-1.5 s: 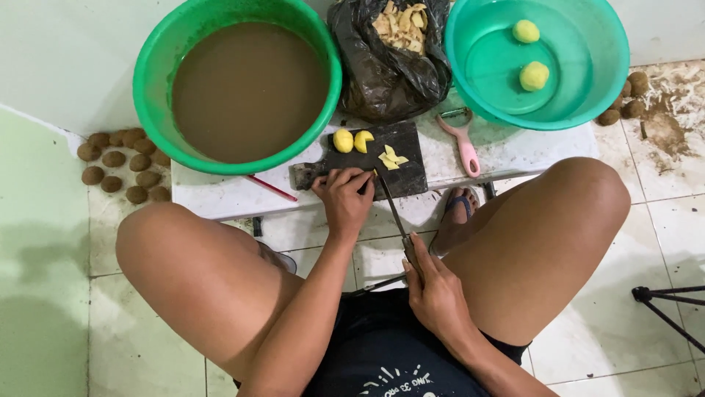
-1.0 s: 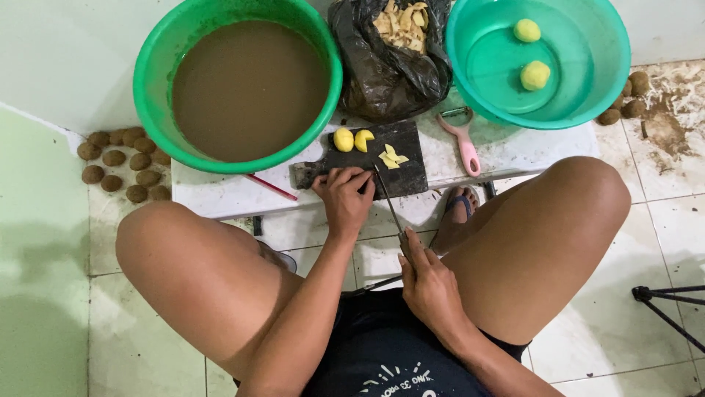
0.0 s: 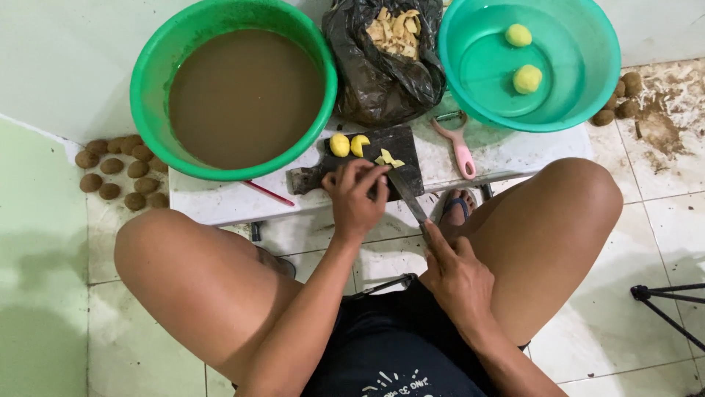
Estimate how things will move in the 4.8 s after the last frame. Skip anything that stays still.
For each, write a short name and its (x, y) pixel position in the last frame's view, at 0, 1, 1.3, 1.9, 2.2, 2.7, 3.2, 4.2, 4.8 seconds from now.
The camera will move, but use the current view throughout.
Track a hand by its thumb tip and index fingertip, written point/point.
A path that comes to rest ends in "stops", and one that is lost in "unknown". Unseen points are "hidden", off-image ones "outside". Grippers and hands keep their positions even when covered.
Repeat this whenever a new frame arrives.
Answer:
kitchen knife: (416, 211) (413, 221) (417, 226) (413, 220) (407, 221) (405, 222) (400, 227) (402, 227) (405, 222)
peeled potato wedge: (363, 140) (363, 143) (367, 142) (365, 167) (363, 178) stops
left hand: (383, 178)/(388, 168) (363, 153)/(361, 138) (364, 148)/(363, 137) (368, 172)/(365, 161) (361, 183)/(357, 179) (360, 184)/(362, 177) (360, 185)/(363, 176) (359, 184)/(360, 176) (359, 181)/(361, 168)
right hand: (430, 256)/(429, 223) (425, 267)/(428, 235) (426, 266)/(429, 234) (425, 265)/(430, 237) (419, 266)/(425, 238) (417, 265)/(422, 246) (411, 269)/(414, 247) (415, 269)/(419, 245) (416, 266)/(422, 245)

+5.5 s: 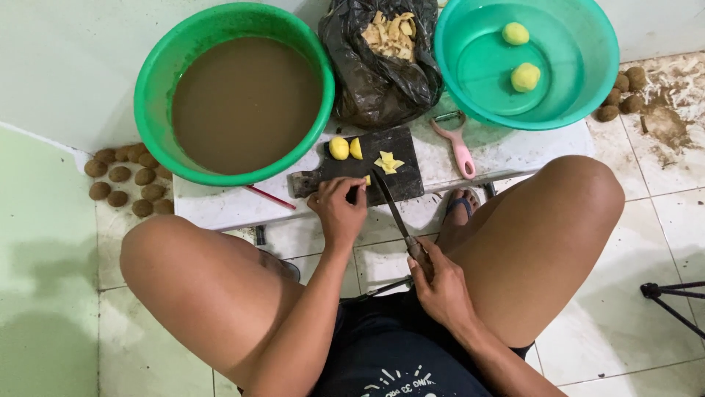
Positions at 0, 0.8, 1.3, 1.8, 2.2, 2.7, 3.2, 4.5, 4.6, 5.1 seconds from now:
kitchen knife: (400, 222) (399, 222) (395, 218) (391, 218) (388, 219) (385, 219) (397, 234) (387, 218) (387, 218) (391, 227)
left hand: (362, 190)/(364, 184) (365, 184)/(367, 173) (359, 179)/(365, 169) (361, 179)/(364, 170) (360, 181)/(362, 173) (360, 181)/(362, 174) (361, 181)/(363, 173) (357, 178)/(362, 170) (357, 177)/(362, 169) (361, 181)/(363, 174)
right hand: (413, 265)/(417, 242) (409, 262)/(414, 242) (406, 258)/(411, 238) (399, 257)/(404, 237) (398, 263)/(405, 236) (392, 255)/(398, 230) (408, 276)/(412, 250) (394, 256)/(398, 232) (393, 255)/(397, 233) (402, 272)/(404, 247)

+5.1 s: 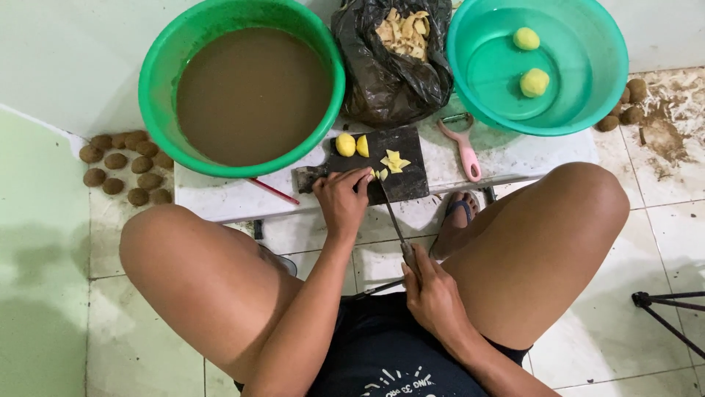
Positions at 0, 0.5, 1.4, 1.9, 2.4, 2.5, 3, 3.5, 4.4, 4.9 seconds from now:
right hand: (406, 271)/(409, 247) (431, 259)/(424, 271) (407, 262)/(412, 237) (402, 258)/(411, 233) (405, 269)/(415, 245) (409, 274)/(418, 248) (415, 262)/(423, 237) (407, 262)/(414, 236) (406, 263)/(415, 237) (415, 259)/(424, 234)

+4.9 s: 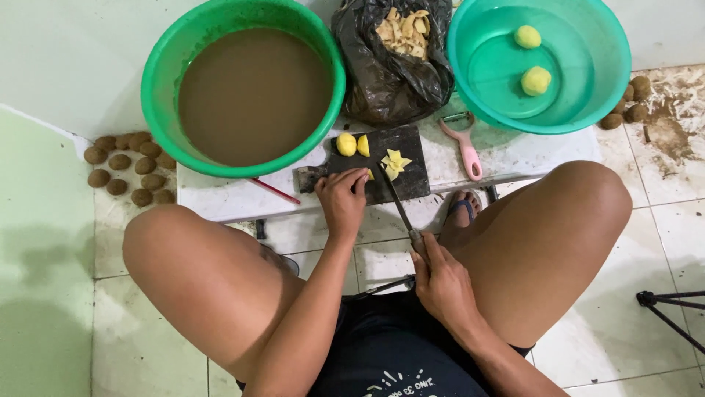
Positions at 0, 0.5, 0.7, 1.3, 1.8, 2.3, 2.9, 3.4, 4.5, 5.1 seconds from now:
kitchen knife: (404, 216) (396, 218) (395, 218) (391, 216) (402, 227) (428, 216) (450, 222) (400, 215) (391, 224) (396, 222)
left hand: (365, 180)/(367, 172) (364, 180)/(366, 172) (362, 181)/(365, 172) (362, 175)/(366, 168) (365, 178)/(367, 172) (396, 189)/(397, 181) (407, 186)/(405, 171) (365, 178)/(363, 173) stops
right hand: (415, 258)/(424, 233) (408, 260)/(416, 234) (407, 259)/(416, 233) (397, 249)/(405, 228) (417, 270)/(426, 247) (441, 253)/(446, 221) (466, 263)/(475, 231) (411, 255)/(422, 228) (399, 259)/(411, 233) (409, 266)/(419, 239)

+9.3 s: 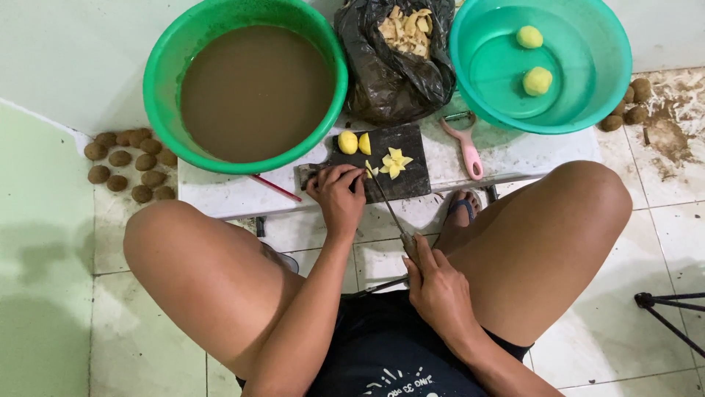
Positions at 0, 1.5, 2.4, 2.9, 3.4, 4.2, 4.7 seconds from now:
left hand: (361, 178)/(362, 173) (362, 176)/(363, 174) (362, 176)/(363, 175) (361, 178)/(361, 175) (360, 178)/(361, 175) (361, 177)/(361, 172) (345, 174)/(351, 161)

